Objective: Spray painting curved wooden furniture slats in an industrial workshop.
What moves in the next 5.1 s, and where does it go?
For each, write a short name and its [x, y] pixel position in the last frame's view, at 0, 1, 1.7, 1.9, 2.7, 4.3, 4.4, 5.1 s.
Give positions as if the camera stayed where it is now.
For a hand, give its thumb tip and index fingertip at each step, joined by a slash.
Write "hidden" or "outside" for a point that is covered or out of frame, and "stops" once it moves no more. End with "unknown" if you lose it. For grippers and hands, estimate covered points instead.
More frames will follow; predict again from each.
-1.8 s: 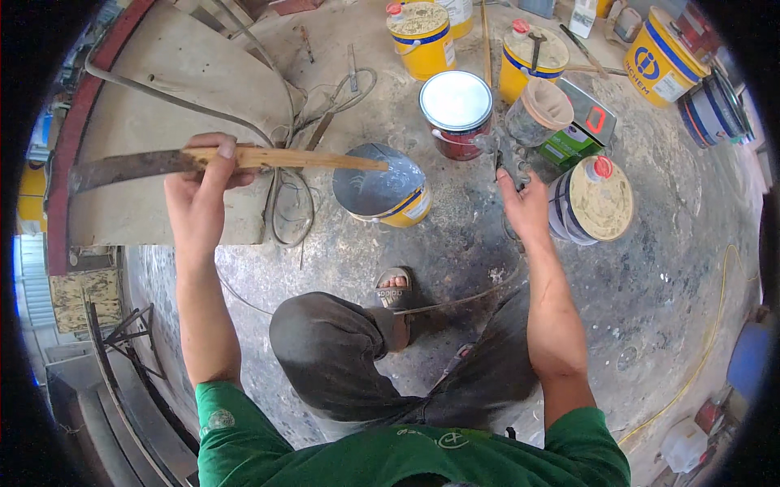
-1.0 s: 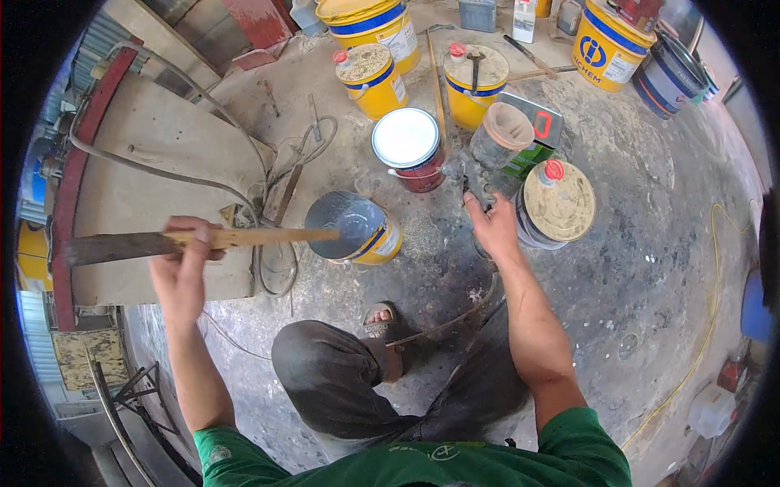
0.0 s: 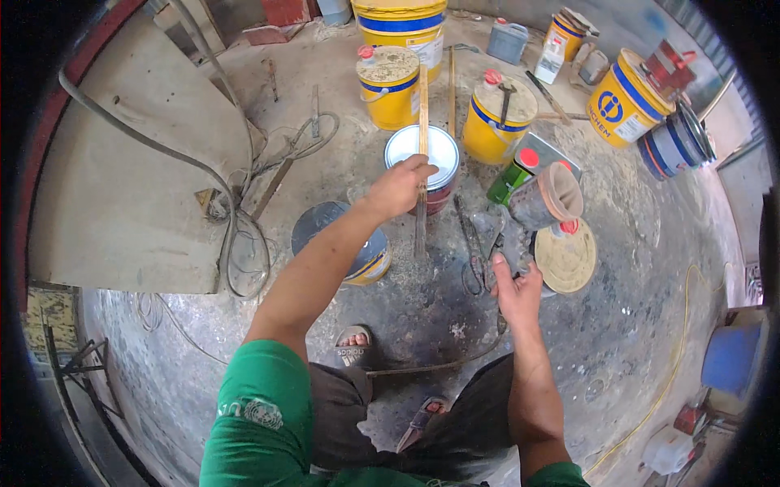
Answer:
wooden stirring stick: [423, 164] [408, 200] stops
open yellow paint bucket: [341, 246] [341, 246] [336, 245] [316, 244] [310, 243] [338, 262] stops
spray gun with paint cup: [522, 229] [508, 240] [445, 320] [418, 318] [401, 295] [413, 328] [413, 329] [413, 334]
left hand: [411, 183]/[426, 170] [302, 171]/[300, 169] [293, 251]/[294, 260] [274, 245]/[275, 253] [266, 244]/[268, 235] [312, 281]/[311, 260] [314, 284]/[312, 263] [319, 292]/[318, 269]
right hand: [497, 258]/[499, 255] [484, 271]/[490, 259] [450, 342]/[449, 328] [427, 345]/[428, 333] [413, 321]/[417, 315] [426, 350]/[430, 341] stops

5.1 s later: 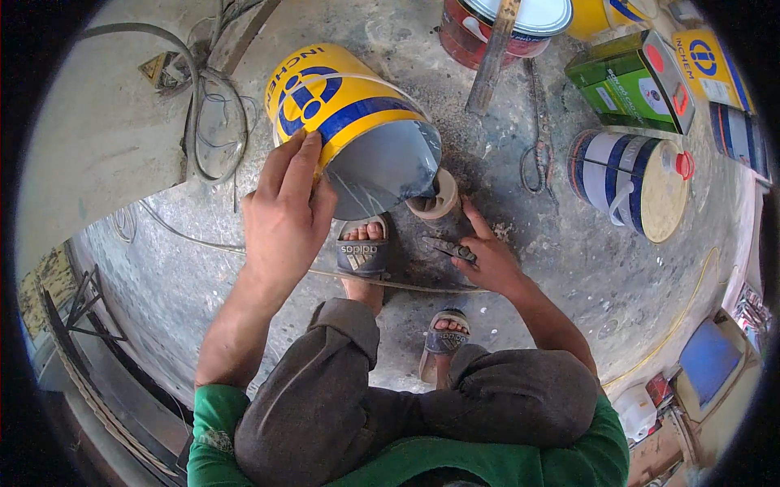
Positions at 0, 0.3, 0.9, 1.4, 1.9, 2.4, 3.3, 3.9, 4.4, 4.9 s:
open yellow paint bucket: [353, 128] [355, 128] [355, 128] [357, 129] [342, 120] [267, 94] hidden hidden hidden hidden
spray gun with paint cup: [444, 229] [444, 229] [443, 230] [443, 229] [433, 213] [415, 193] hidden hidden hidden hidden
left hand: [315, 178]/[314, 139] [323, 184]/[322, 140] [325, 186]/[324, 145] [329, 192]/[328, 146] [280, 144]/[277, 107] [201, 106]/[213, 102] outside outside outside [183, 484]/[183, 478]
right hand: [457, 260]/[464, 248] [457, 261]/[463, 249] [456, 262]/[464, 251] [456, 262]/[463, 250] [449, 253]/[456, 241] [428, 232]/[439, 222] unknown

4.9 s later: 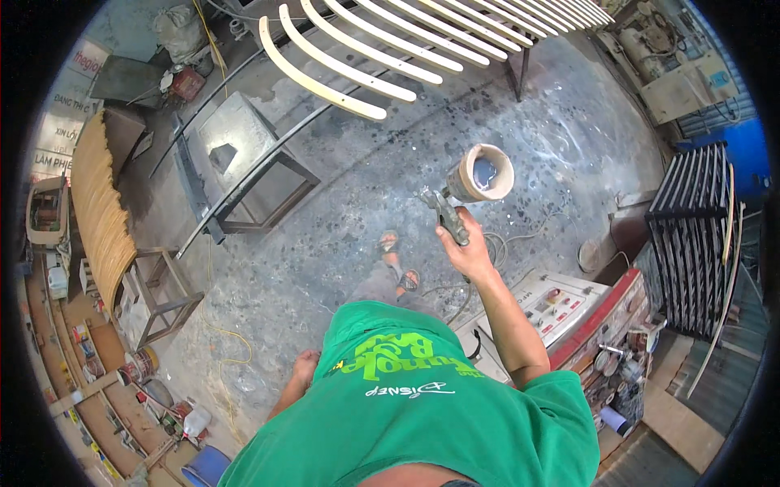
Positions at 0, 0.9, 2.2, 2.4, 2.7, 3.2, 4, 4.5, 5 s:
spray gun with paint cup: [458, 197] [447, 170] [151, 243] [138, 232] [125, 206] [133, 147] [145, 100] [149, 85] [146, 60]
left hand: [316, 353]/[320, 353] [336, 338]/[339, 338] [193, 349]/[192, 345] [174, 330]/[175, 326] [128, 251]/[131, 249] [128, 177]/[131, 178] unknown
right hand: [441, 230]/[444, 221] [447, 205]/[440, 192] [154, 266]/[154, 256] [140, 257]/[140, 247] [123, 226]/[124, 217] [127, 167]/[129, 158] [135, 115]/[142, 108] [141, 96]/[145, 90] [139, 70]/[142, 65]

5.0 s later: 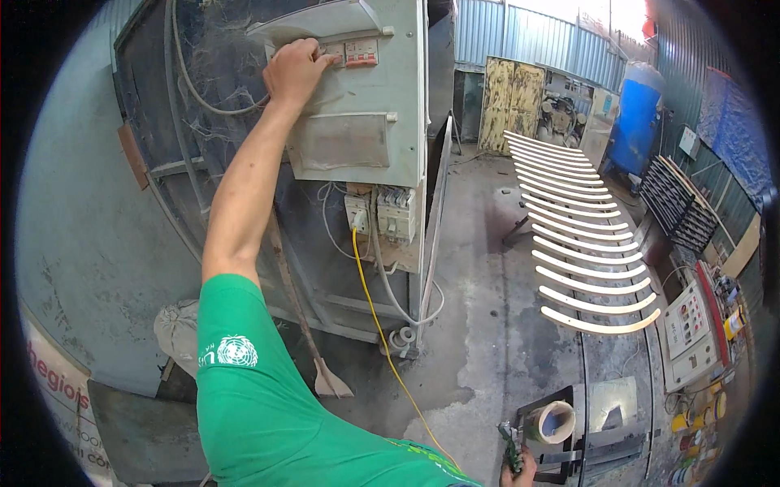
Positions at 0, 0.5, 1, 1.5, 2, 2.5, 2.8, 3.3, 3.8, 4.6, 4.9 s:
spray gun with paint cup: [526, 437] [548, 461] outside hidden hidden hidden hidden [722, 411] [726, 382] [723, 338] [720, 318]
thin air hose: [679, 407] [679, 407] [679, 407] [679, 407] [679, 407] [679, 407] [679, 407] [679, 407] [679, 407] [679, 407] [702, 357]
left hand: [337, 60]/[311, 60] [329, 150]/[335, 139] [448, 475]/[442, 478] outside outside outside outside outside outside [713, 371]/[709, 370] [716, 350]/[712, 344]
right hand: [508, 463]/[515, 452] [524, 486]/[540, 473] outside unknown

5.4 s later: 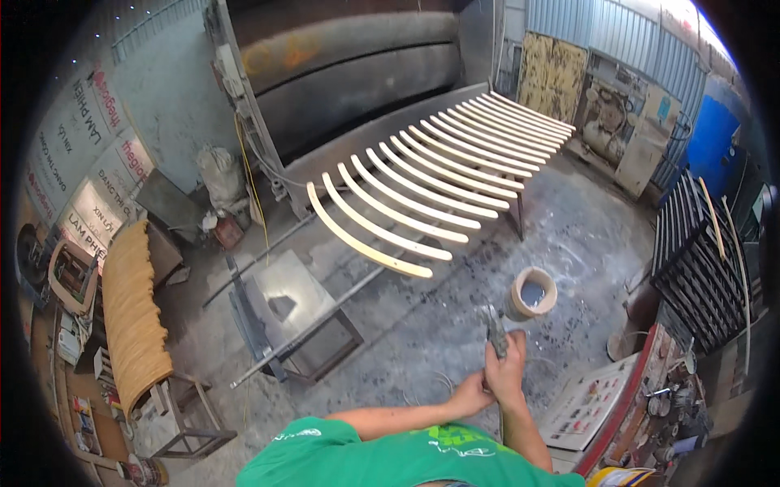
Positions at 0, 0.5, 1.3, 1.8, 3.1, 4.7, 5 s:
spray gun with paint cup: [508, 317] [545, 293] [535, 214] [549, 167] [566, 240] [553, 244] [540, 262]
thin air hose: [497, 412] [540, 385] hidden hidden [480, 377] [449, 370] [456, 372]
left hand: [500, 393]/[499, 379] [544, 367]/[542, 357] [542, 302]/[531, 280] [499, 290]/[486, 279] [457, 418]/[448, 422] [405, 412]/[409, 420] [414, 410]/[417, 418]
right hand: [492, 347]/[498, 339] [532, 321]/[538, 309] [526, 243]/[523, 233] [544, 198]/[538, 187] [567, 262]/[565, 257] [542, 260]/[542, 260] [538, 280]/[538, 278]

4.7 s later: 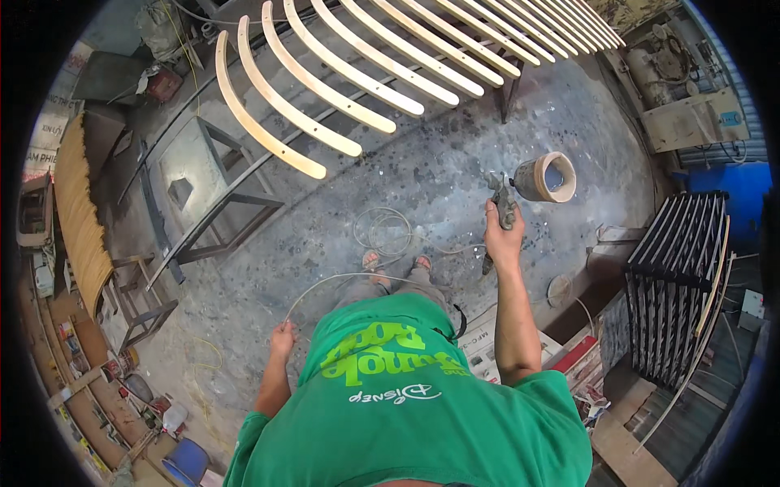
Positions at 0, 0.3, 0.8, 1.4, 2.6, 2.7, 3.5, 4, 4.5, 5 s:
spray gun with paint cup: [518, 190] [482, 214] [447, 228] [446, 208] [467, 205] [477, 190] [510, 166] [521, 164] [552, 136] [564, 133]
thin air hose: [347, 275] [353, 280] [361, 297] [365, 309] [371, 302] [372, 297] [388, 279] [421, 273] [440, 260] [455, 257]
left hand: [288, 322]/[294, 329] [297, 322]/[301, 329] [331, 347]/[336, 354] [354, 368]/[364, 373] [339, 358]/[347, 364] [334, 354]/[341, 361] [342, 338]/[345, 344] [392, 337]/[395, 344] [410, 329]/[411, 338] [421, 323]/[420, 332]
right hand: [490, 207]/[491, 204] [464, 243]/[467, 238] [440, 264]/[440, 251] [436, 239]/[437, 230] [455, 233]/[457, 224] [463, 220]/[466, 211] [496, 192]/[500, 189] [516, 191]/[516, 181] [544, 161]/[544, 156] [556, 157]/[558, 153]

